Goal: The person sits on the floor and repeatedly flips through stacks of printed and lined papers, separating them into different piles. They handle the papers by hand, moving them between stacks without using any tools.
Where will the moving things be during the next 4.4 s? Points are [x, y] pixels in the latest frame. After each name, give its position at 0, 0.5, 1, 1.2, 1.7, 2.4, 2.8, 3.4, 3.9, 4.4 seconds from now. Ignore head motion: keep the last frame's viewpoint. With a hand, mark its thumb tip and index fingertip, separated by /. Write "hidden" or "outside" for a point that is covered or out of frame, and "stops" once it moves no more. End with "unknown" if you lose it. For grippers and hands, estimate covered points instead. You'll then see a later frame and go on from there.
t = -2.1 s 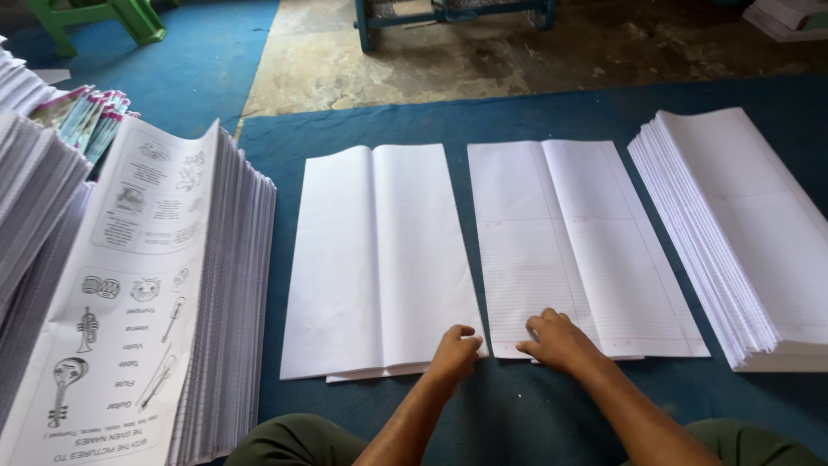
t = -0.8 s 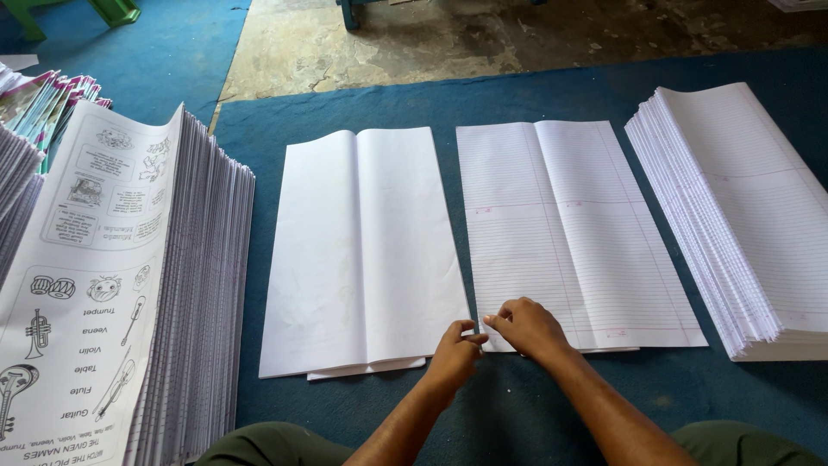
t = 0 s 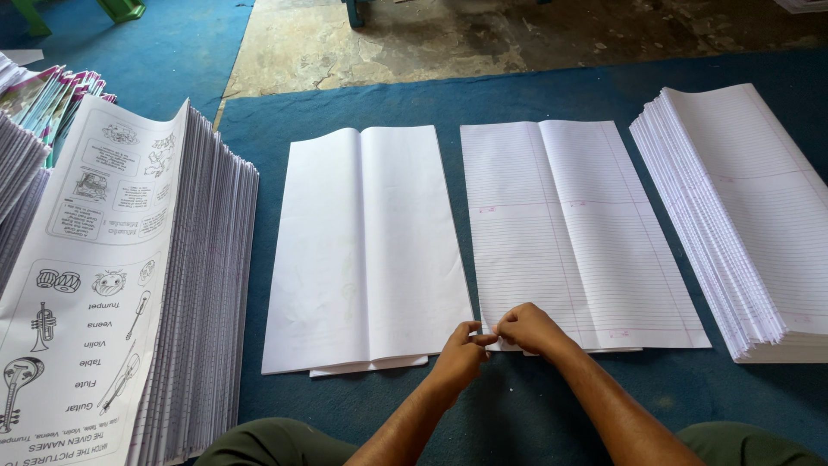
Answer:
folded bundle of lined paper: [756, 207] [756, 207] [756, 207] [756, 207] [756, 207] [756, 207] [756, 207] [662, 245] [684, 263] [675, 268]
large lined paper sheet: [574, 232] [574, 232] [574, 232] [574, 232] [551, 276] [581, 293] [590, 281] [558, 256] [570, 266] [565, 270]
left hand: [481, 351]/[476, 325] [478, 368]/[475, 343] [469, 381]/[468, 355] [468, 383]/[467, 357] [462, 368]/[457, 350] [516, 326]/[519, 329] [530, 323]/[519, 308] [506, 295]/[505, 292] [514, 309]/[513, 304] [508, 313]/[507, 308]
right hand: [491, 327]/[496, 335] [489, 344]/[497, 354] [476, 354]/[485, 365] [476, 357]/[483, 367] [485, 356]/[494, 365] [548, 348]/[553, 344] [637, 306]/[644, 296] [654, 281]/[664, 279] [674, 298]/[687, 301] [672, 299]/[681, 292]

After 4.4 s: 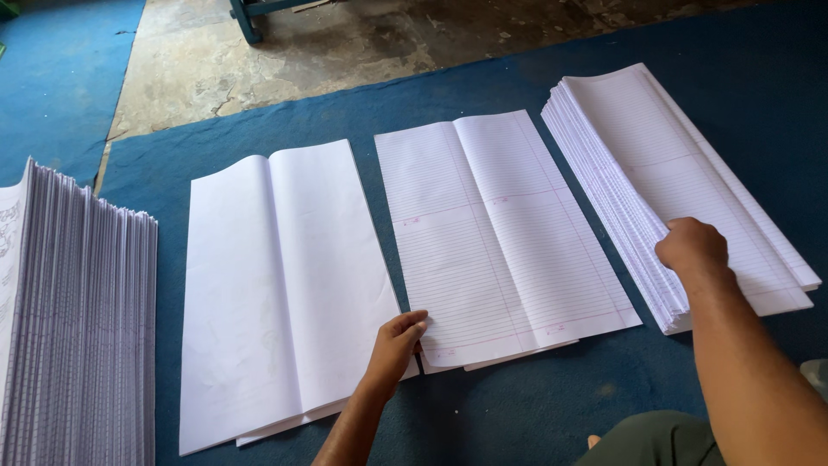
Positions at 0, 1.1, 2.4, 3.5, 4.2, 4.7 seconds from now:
folded bundle of lined paper: [673, 185] [569, 169] [513, 191] [528, 210] [512, 213] [513, 218]
large lined paper sheet: [497, 237] [485, 240] [449, 227] [460, 235] [450, 236] [452, 232]
left hand: [421, 324]/[423, 315] [415, 320]/[416, 311] [421, 289]/[423, 284] [433, 299]/[432, 291] [424, 299]/[424, 291] [429, 290]/[430, 279]
right hand: [663, 247]/[672, 234] [608, 216]/[617, 196] [555, 212]/[568, 194] [563, 229]/[573, 213] [555, 230]/[567, 215] [553, 233]/[568, 217]

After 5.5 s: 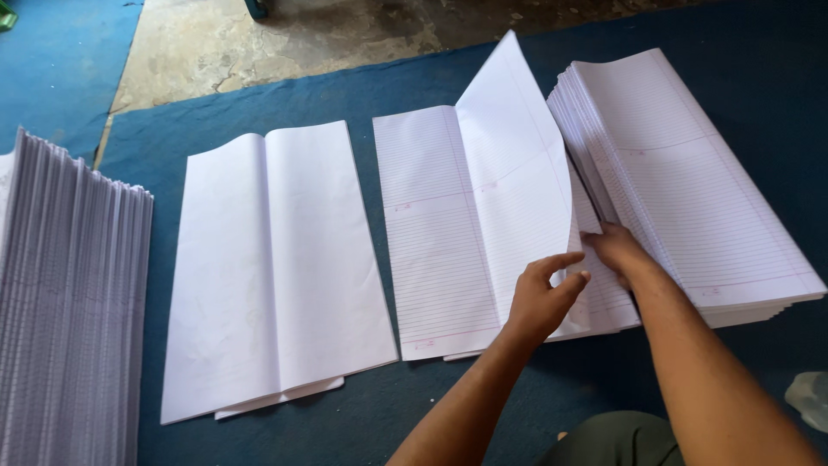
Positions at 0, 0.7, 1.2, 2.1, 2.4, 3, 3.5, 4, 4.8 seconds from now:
large lined paper sheet: [524, 194] [537, 218] [525, 214] [490, 218] [475, 223] [417, 238] [416, 247] [382, 242] [363, 241]
white sheet printed with musical instruments: [273, 261] [273, 261] [273, 261] [273, 261] [273, 261] [273, 261] [273, 261] [251, 257] [242, 254]
left hand: [586, 276]/[581, 259] [547, 288]/[552, 270] [470, 292]/[470, 287] [455, 303]/[457, 303] [436, 306]/[439, 311] [255, 328]/[255, 330] [172, 369]/[156, 363] [156, 359]/[118, 354] [146, 354]/[111, 341]
right hand: [583, 232]/[589, 228] [571, 249]/[592, 235] [555, 242]/[578, 231] [519, 247]/[534, 256] [503, 256]/[512, 248] [446, 269]/[451, 258] [445, 288]/[456, 277] [407, 282]/[419, 271] [386, 279]/[400, 271]

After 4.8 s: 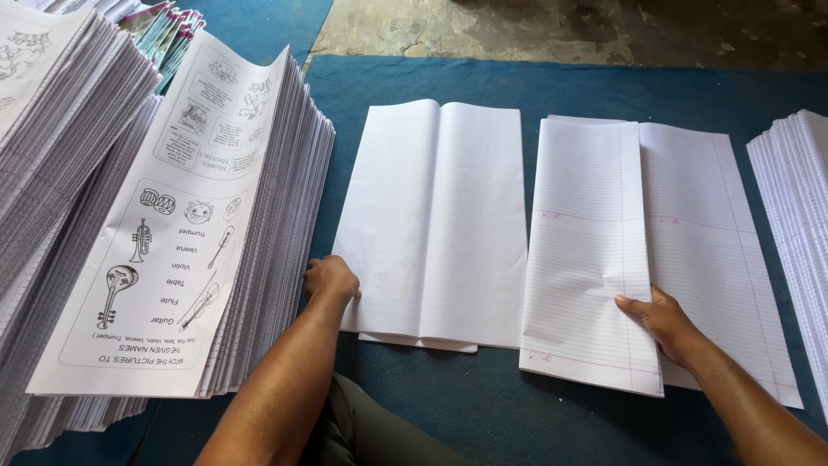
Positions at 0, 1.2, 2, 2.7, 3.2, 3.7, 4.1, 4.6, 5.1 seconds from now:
large lined paper sheet: [591, 249] [579, 249] [485, 213] hidden hidden hidden hidden hidden hidden
white sheet printed with musical instruments: [432, 220] [426, 222] [437, 200] [474, 205] [473, 205] [472, 206] [470, 208] stops
left hand: [359, 291]/[328, 267] [368, 254]/[356, 257] [437, 233]/[432, 232] [402, 233]/[401, 237] [398, 239]/[399, 248] [395, 239]/[397, 251] [393, 239]/[396, 251] [396, 234]/[403, 247] [407, 238]/[413, 249]
right hand: [618, 298]/[623, 294] [606, 296]/[610, 290] [511, 258]/[514, 252] [494, 253]/[495, 233] [488, 250]/[489, 230] [485, 249]/[489, 231] [482, 249]/[486, 232] [482, 249]/[485, 237] [479, 247]/[481, 240]

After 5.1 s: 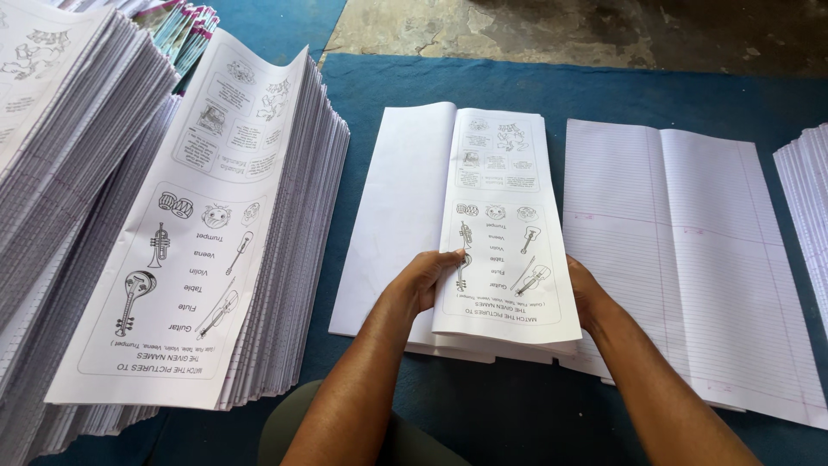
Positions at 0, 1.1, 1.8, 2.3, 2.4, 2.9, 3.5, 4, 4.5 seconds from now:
white sheet printed with musical instruments: [503, 220] [516, 226] [545, 229] [555, 189] [545, 179] [655, 141] [674, 149] [659, 147] [680, 153]
left hand: [462, 252]/[463, 261] [477, 261]/[474, 269] [488, 272]/[494, 272] [495, 175]/[506, 172] [492, 167]/[505, 163] [567, 167]/[581, 168] [581, 201]/[579, 189] [556, 225]/[563, 221] [582, 215]/[579, 200]
right hand: [534, 261]/[530, 252] [546, 256]/[549, 264] [588, 278]/[581, 255] [615, 271]/[606, 252] [612, 271]/[606, 250] [681, 228]/[700, 209] [686, 243]/[718, 194] [664, 241]/[666, 229] [697, 232]/[706, 203]

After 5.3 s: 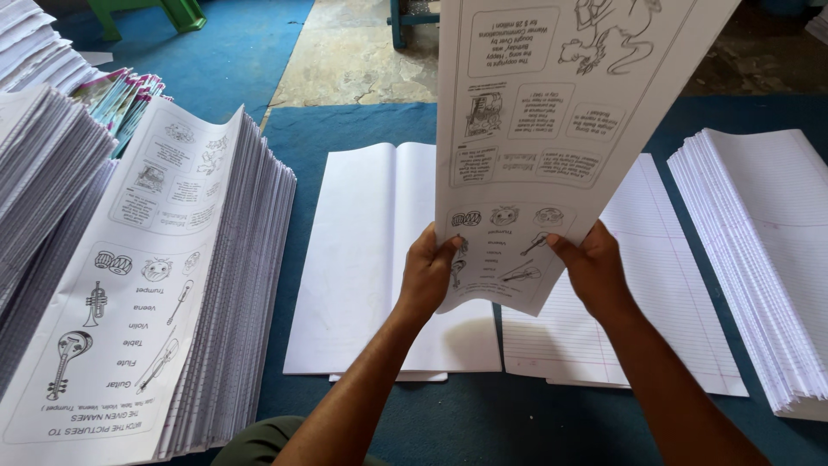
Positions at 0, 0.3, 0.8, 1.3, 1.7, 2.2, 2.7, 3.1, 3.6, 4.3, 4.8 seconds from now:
white sheet printed with musical instruments: [534, 155] [535, 160] [529, 163] [457, 220] [311, 243] [152, 284] [160, 292] [156, 289] [150, 287] [170, 259] [181, 245]
left hand: [456, 238]/[464, 235] [461, 255]/[464, 251] [455, 258]/[462, 249] [402, 261]/[402, 255] [252, 277]/[263, 271] [90, 318]/[102, 315] [105, 323]/[85, 308] [101, 304]/[82, 304] [96, 306]/[84, 305] [111, 189]/[113, 204] [118, 152]/[125, 176]
right hand: [551, 239]/[555, 223] [542, 260]/[544, 247] [537, 266]/[543, 253] [494, 284]/[499, 250] [358, 296]/[367, 251] [192, 325]/[214, 283] [185, 333]/[212, 286] [176, 327]/[229, 269] [174, 326]/[229, 268] [193, 194]/[226, 209] [203, 172]/[239, 184]

